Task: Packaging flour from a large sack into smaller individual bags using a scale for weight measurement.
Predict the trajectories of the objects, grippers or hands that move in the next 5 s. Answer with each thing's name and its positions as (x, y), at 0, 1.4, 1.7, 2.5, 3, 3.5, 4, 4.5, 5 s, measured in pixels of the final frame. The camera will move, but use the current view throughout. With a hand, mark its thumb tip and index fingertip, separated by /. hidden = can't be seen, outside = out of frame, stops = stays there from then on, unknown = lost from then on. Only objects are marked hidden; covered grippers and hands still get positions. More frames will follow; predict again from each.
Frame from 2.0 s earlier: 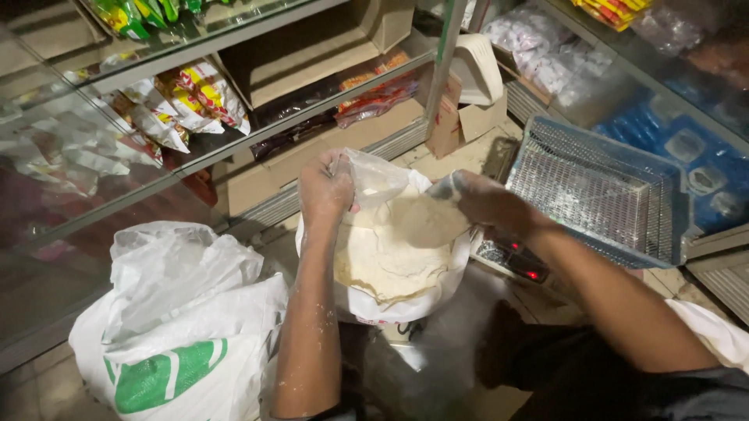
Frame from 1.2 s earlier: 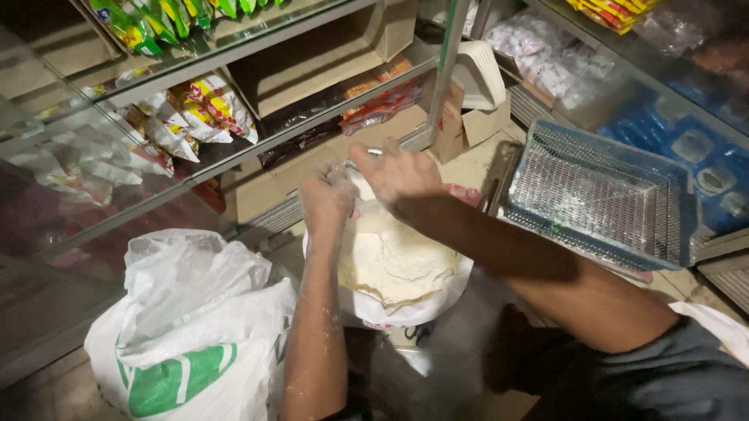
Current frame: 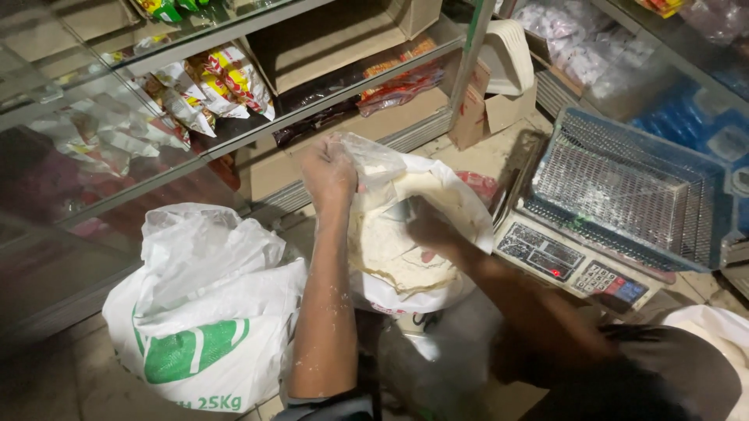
metal flour scoop: (400, 214) (413, 121) (439, 167) (426, 212) (432, 214) (436, 134) (373, 151) (449, 117) (425, 211)
small clear plastic bag: (372, 171) (385, 177) (382, 177) (380, 171) (384, 173) (388, 181) (378, 194) (382, 172) (383, 168)
left hand: (335, 142)/(340, 143) (347, 148)/(361, 166) (345, 149)/(358, 150) (343, 144)/(356, 146) (355, 145)/(368, 150) (361, 147)/(374, 155) (354, 156)/(362, 164) (343, 147)/(357, 163) (345, 148)/(360, 150)
right hand: (411, 229)/(406, 209) (443, 135)/(422, 104) (448, 163)/(455, 158) (437, 218)/(432, 198) (440, 229)/(432, 205) (459, 142)/(458, 110) (379, 156)/(368, 139) (483, 128)/(466, 83) (443, 223)/(434, 203)

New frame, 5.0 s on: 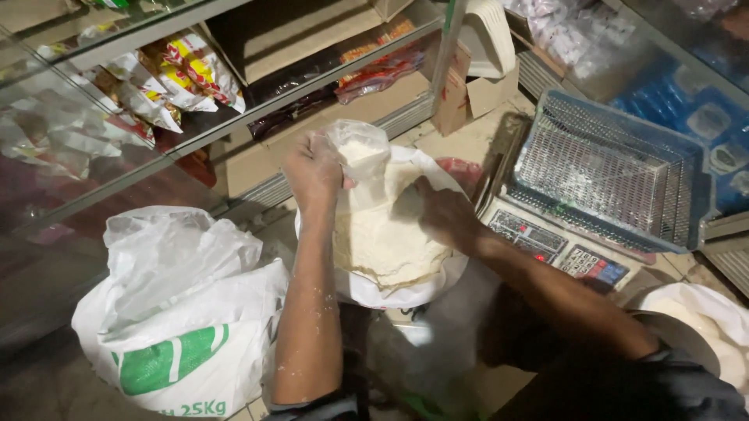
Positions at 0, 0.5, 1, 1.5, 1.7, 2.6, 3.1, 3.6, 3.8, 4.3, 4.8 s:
metal flour scoop: (408, 202) (401, 213) (402, 230) (400, 219) (425, 194) (351, 143) (339, 120) (408, 200) (393, 217) (377, 223) (433, 151)
small clear plastic bag: (360, 161) (354, 160) (360, 161) (360, 161) (360, 165) (360, 179) (350, 175) (355, 173) (354, 170) (355, 171) (364, 171)
left hand: (319, 142)/(335, 143) (311, 144)/(329, 146) (316, 145)/(333, 150) (319, 144)/(335, 146) (322, 145)/(337, 146) (327, 149)/(338, 167) (305, 152)/(313, 168) (312, 152)/(315, 162) (313, 151)/(317, 160) (317, 151)/(322, 162) (328, 149)/(334, 166)
right hand: (427, 214)/(418, 194) (426, 219)/(414, 196) (411, 238)/(406, 221) (415, 233)/(408, 210) (439, 209)/(430, 178) (368, 149)/(361, 136) (372, 130)/(346, 104) (427, 202)/(418, 184) (407, 226)/(403, 203) (389, 239)/(389, 205) (449, 167)/(443, 144)

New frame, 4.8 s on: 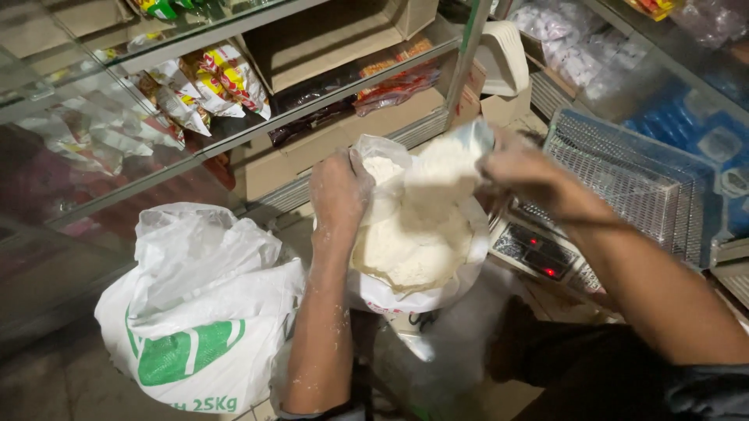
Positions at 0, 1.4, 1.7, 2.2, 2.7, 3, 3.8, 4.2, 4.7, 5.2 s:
metal flour scoop: (449, 158) (430, 220) (431, 227) stops
small clear plastic bag: (382, 175) (376, 179) (378, 179) (379, 180) (377, 181) (382, 170) (403, 175) (393, 164) (418, 183) (490, 153)
left hand: (349, 154)/(353, 170) (336, 155)/(342, 171) (339, 158)/(343, 171) (341, 160)/(343, 168) (338, 153)/(343, 167) (337, 141)/(348, 138) (381, 208)/(419, 195) (368, 174)/(380, 171) (366, 111)/(359, 133) (449, 105)/(453, 122)
right hand: (463, 175)/(457, 153) (437, 210)/(436, 187) (409, 150)/(415, 153) (422, 160)/(415, 165) (415, 170)/(420, 175) (412, 149)/(423, 157) (423, 144)/(428, 152) (426, 159)/(433, 168) (443, 150)/(453, 162) (553, 128)/(563, 143)

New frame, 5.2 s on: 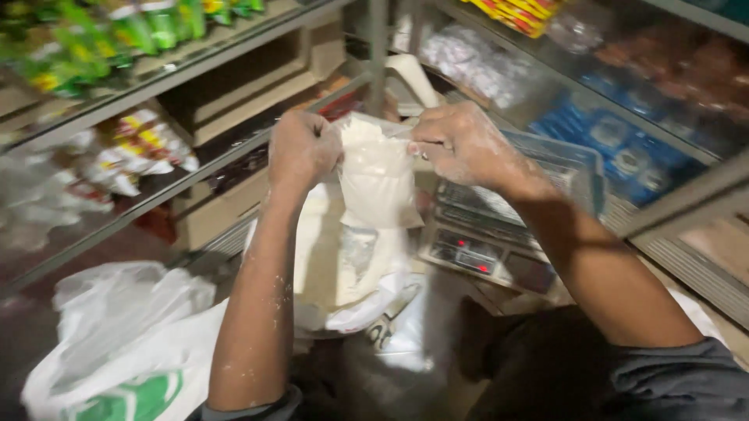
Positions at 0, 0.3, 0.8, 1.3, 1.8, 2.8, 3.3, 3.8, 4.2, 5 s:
metal flour scoop: (357, 249) (357, 249) (357, 249) (357, 249) (357, 249) (357, 249) (357, 249) (357, 249) (357, 249) (326, 216)
small clear plastic bag: (377, 173) (479, 150) (513, 191) (515, 194) (518, 197) (517, 194) stops
left hand: (334, 138)/(341, 151) (439, 111)/(447, 121) (499, 163)/(496, 169) (504, 171)/(503, 179) (501, 176)/(496, 188) (513, 190)/(500, 177) (523, 178)/(497, 157) (465, 172)/(445, 152) (335, 180)/(320, 172) (327, 245)/(322, 203)
right hand: (411, 146)/(422, 157) (526, 132)/(539, 147) (548, 198)/(546, 201) (542, 180)/(542, 185) (549, 176)/(542, 172) (543, 191)/(533, 180) (543, 183)/(536, 167) (558, 169)/(566, 166) (388, 213)/(397, 210) (384, 212)/(378, 212)

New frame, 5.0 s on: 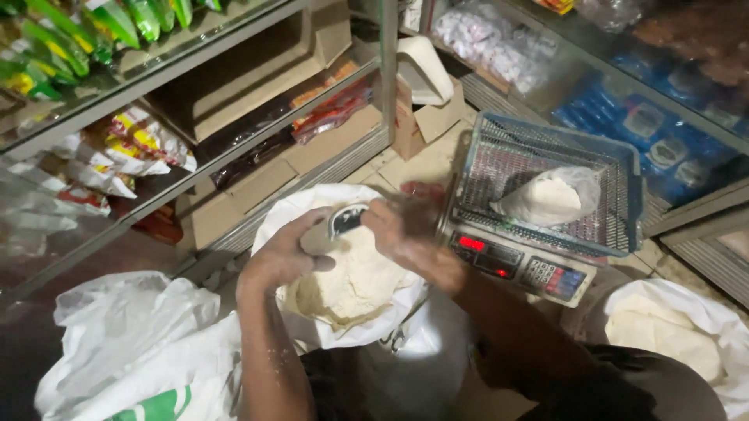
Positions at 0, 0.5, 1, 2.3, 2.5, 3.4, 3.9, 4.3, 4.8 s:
metal flour scoop: (334, 228) (335, 208) (333, 207) (572, 185) (572, 188) (601, 186) (456, 184) (338, 219) (593, 162)
left hand: (336, 262)/(329, 214) (311, 219)/(293, 180) (252, 203)/(282, 189) (533, 229)/(509, 181) (554, 213)/(521, 177) (363, 214)/(357, 180) (300, 205)/(289, 186) (301, 202)/(286, 183) (355, 200)/(351, 185)
right hand: (397, 222)/(390, 222) (374, 208)/(367, 198) (363, 220)/(345, 204) (606, 187)/(618, 175) (572, 177)/(580, 186) (631, 190)/(624, 192) (492, 204)/(486, 180) (363, 227)/(359, 216) (619, 168)/(623, 151)

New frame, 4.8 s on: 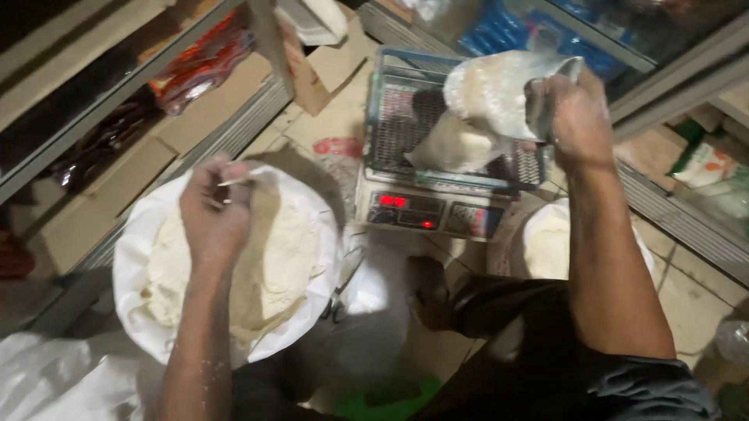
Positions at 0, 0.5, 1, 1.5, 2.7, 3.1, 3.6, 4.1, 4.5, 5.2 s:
metal flour scoop: (506, 94) (497, 117) (492, 119) (526, 118) (400, 107) (485, 120) (472, 131) (508, 124) (511, 117) (233, 213)
left hand: (244, 176)/(234, 158) (431, 160)/(421, 124) (431, 170)/(419, 117) (318, 202)/(304, 146) (254, 177)/(237, 150) (426, 172)/(412, 125) (449, 177)/(450, 136) (310, 212)/(292, 152) (267, 190)/(245, 151) (178, 180)/(153, 153)
right hand: (531, 97)/(534, 76) (526, 115)/(534, 107) (510, 118)/(514, 115) (558, 120)/(564, 108) (420, 121)/(426, 108) (518, 115)/(530, 102) (496, 130)/(501, 131) (533, 125)/(532, 122) (539, 126)/(540, 118) (261, 210)/(258, 207)

